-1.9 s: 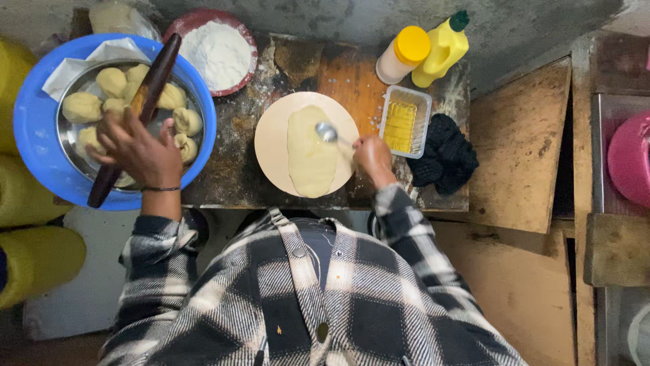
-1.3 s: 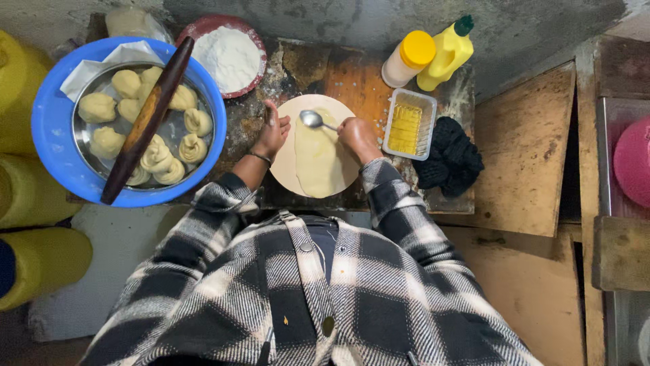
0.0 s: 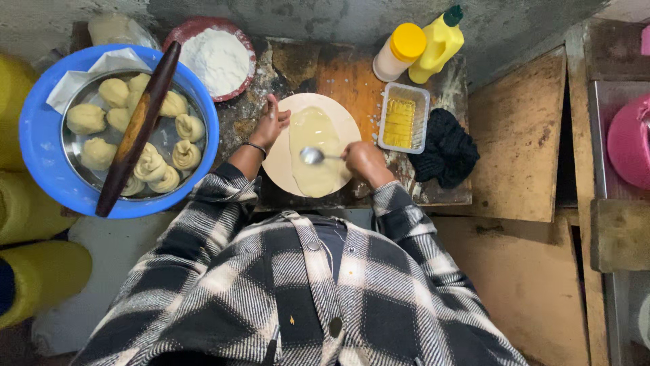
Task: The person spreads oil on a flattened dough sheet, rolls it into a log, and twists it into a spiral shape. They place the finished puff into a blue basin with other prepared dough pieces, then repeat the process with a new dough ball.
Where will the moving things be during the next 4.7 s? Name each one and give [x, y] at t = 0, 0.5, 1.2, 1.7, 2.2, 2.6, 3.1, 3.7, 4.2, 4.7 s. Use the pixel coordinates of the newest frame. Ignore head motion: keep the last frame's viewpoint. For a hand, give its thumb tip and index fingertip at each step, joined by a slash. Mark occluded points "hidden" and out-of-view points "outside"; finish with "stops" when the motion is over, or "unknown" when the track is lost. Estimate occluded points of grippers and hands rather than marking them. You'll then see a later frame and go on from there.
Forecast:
metal spoon: [323, 157] [334, 167] [336, 146] [328, 158] [322, 145] [306, 138] [335, 178] [345, 158] [342, 139] [338, 135]
left hand: [269, 95]/[273, 97] [270, 101]/[275, 100] [262, 109]/[271, 111] [266, 111]/[275, 112] [264, 108]/[272, 111] [256, 105]/[271, 110] [260, 107]/[275, 113] [267, 107]/[278, 112] stops
right hand: [350, 160]/[345, 157] [353, 167]/[356, 168] [358, 155]/[360, 155] [350, 168]/[348, 168] [342, 156]/[340, 155] [332, 146]/[329, 145] [360, 184]/[356, 182] [364, 163]/[366, 167] [360, 153]/[357, 151] [357, 142]/[360, 144]

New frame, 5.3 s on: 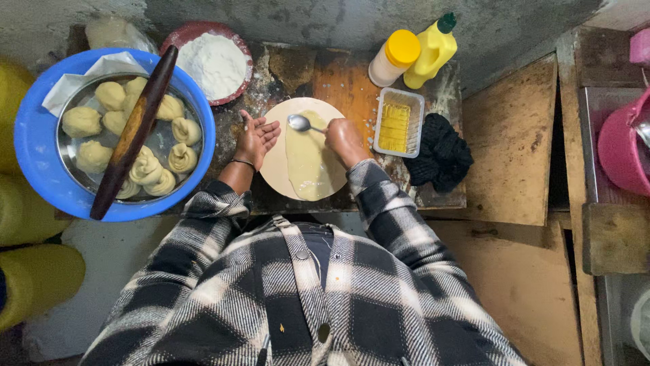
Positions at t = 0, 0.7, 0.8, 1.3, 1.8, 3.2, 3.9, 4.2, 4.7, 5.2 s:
metal spoon: [309, 126] [328, 138] [332, 144] [334, 169] [337, 158] [320, 202] [386, 141] [363, 117] [394, 126] [394, 126]
left hand: [242, 112]/[264, 120] [269, 113]/[278, 115] [271, 114]/[279, 113] [270, 113]/[280, 115] [266, 109]/[279, 116] [262, 106]/[277, 115] [257, 117]/[261, 117] [265, 130]/[258, 122] [275, 153]/[265, 130] [277, 156]/[268, 131]
right hand: [327, 135]/[331, 135] [344, 146]/[346, 148] [348, 153]/[353, 156] [355, 175]/[356, 176] [356, 164]/[359, 165] [341, 202]/[345, 199] [397, 155]/[397, 153] [357, 125]/[361, 116] [217, 81]/[213, 72] [202, 62]/[197, 58]

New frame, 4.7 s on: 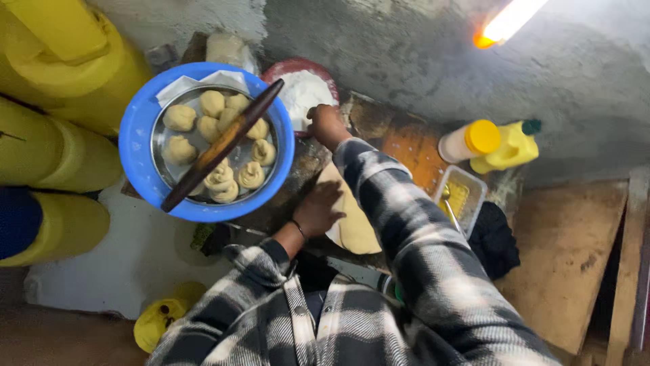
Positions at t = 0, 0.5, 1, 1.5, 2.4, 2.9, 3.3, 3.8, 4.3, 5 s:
piece of dough being shaped: [354, 224] [354, 224] [354, 224] [354, 224] [354, 224] [354, 224] [354, 224] [375, 222] [369, 222] [366, 223]
left hand: [344, 214]/[341, 190] [345, 218]/[343, 192] [352, 208]/[351, 195] [352, 198]/[354, 195] [347, 196]/[354, 201] [345, 194]/[352, 197] [367, 185]/[365, 184] [381, 195]/[378, 181] [381, 190]/[382, 182] [373, 186]/[372, 183]
right hand: [312, 129]/[310, 119] [307, 111]/[304, 106] [401, 190]/[404, 185] [410, 229]/[409, 225] [406, 202]/[404, 199] [386, 250]/[381, 247] [359, 270]/[356, 257] [355, 271]/[357, 249] [374, 253]/[391, 243] [402, 221]/[400, 218]

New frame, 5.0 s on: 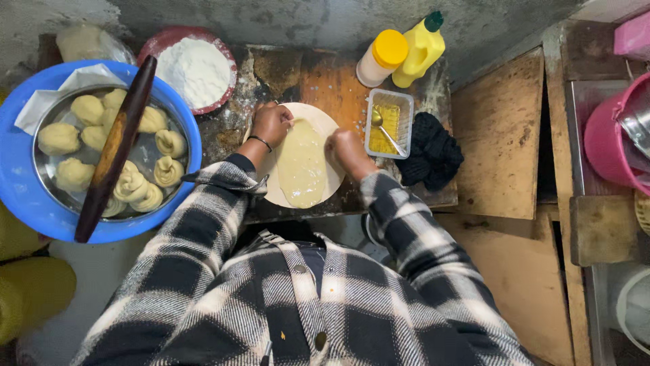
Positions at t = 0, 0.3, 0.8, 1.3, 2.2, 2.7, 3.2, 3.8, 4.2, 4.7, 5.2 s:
piece of dough being shaped: [302, 164] [299, 166] [298, 160] [304, 168] [299, 149] [295, 161] [297, 161] [298, 170] [293, 167] [295, 174] [295, 175]
left hand: [291, 124]/[289, 121] [292, 127]/[288, 125] [294, 126]/[288, 122] [309, 130]/[308, 124] [255, 135]/[255, 137] [264, 148]/[254, 140] [260, 141]/[260, 142] [263, 165]/[268, 161] [275, 160]/[273, 151] [255, 168]/[259, 166] [274, 177]/[270, 165]
right hand: [329, 147]/[326, 145] [316, 170]/[315, 165] [299, 188]/[296, 181] [312, 195]/[334, 173] [336, 144]/[336, 141] [329, 148]/[329, 137] [332, 149]/[328, 144] [340, 163]/[335, 164] [310, 167]/[313, 155] [331, 164]/[326, 165] [317, 170]/[323, 165]

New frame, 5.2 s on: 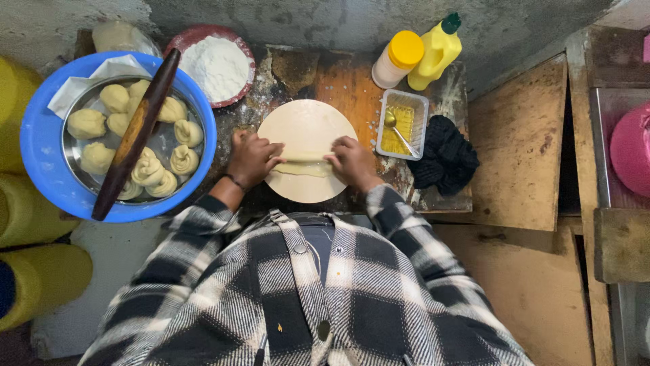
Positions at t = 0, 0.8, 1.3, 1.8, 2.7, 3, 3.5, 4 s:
piece of dough being shaped: [304, 162] [299, 162] [298, 166] [299, 169] [301, 162] [300, 149] [302, 147] [306, 142]
left hand: [282, 163]/[280, 151] [261, 164]/[271, 161] [291, 167]/[290, 159] [296, 170]/[292, 164] [295, 174]/[281, 159] [294, 164]/[272, 149] [283, 157]/[262, 148] [278, 148]/[259, 144]
right hand: [325, 156]/[331, 152] [339, 168]/[322, 161] [306, 172]/[304, 161] [300, 171]/[304, 164] [312, 172]/[309, 160] [319, 158]/[318, 145] [331, 156]/[339, 148] [339, 146]/[350, 145]

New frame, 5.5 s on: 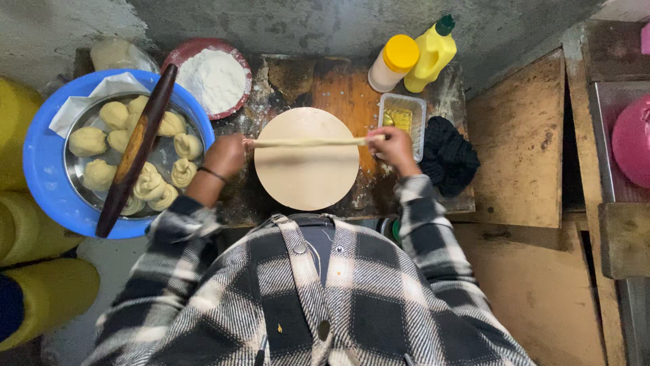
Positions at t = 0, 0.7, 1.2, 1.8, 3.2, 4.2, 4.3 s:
piece of dough being shaped: [308, 141] [308, 151] [310, 144] [303, 157] [276, 152] [280, 142] [280, 145]
left hand: [249, 145]/[248, 145] [252, 150]/[250, 148] [253, 146]/[254, 141] [278, 150]/[269, 154] [271, 150]/[276, 141] [279, 136]/[279, 125] [282, 143]/[285, 130]
right hand: [371, 136]/[370, 134] [369, 141]/[368, 140] [370, 130]/[368, 130] [321, 141]/[319, 126] [275, 162]/[274, 144] [285, 143]/[284, 135] [283, 151]/[281, 141]

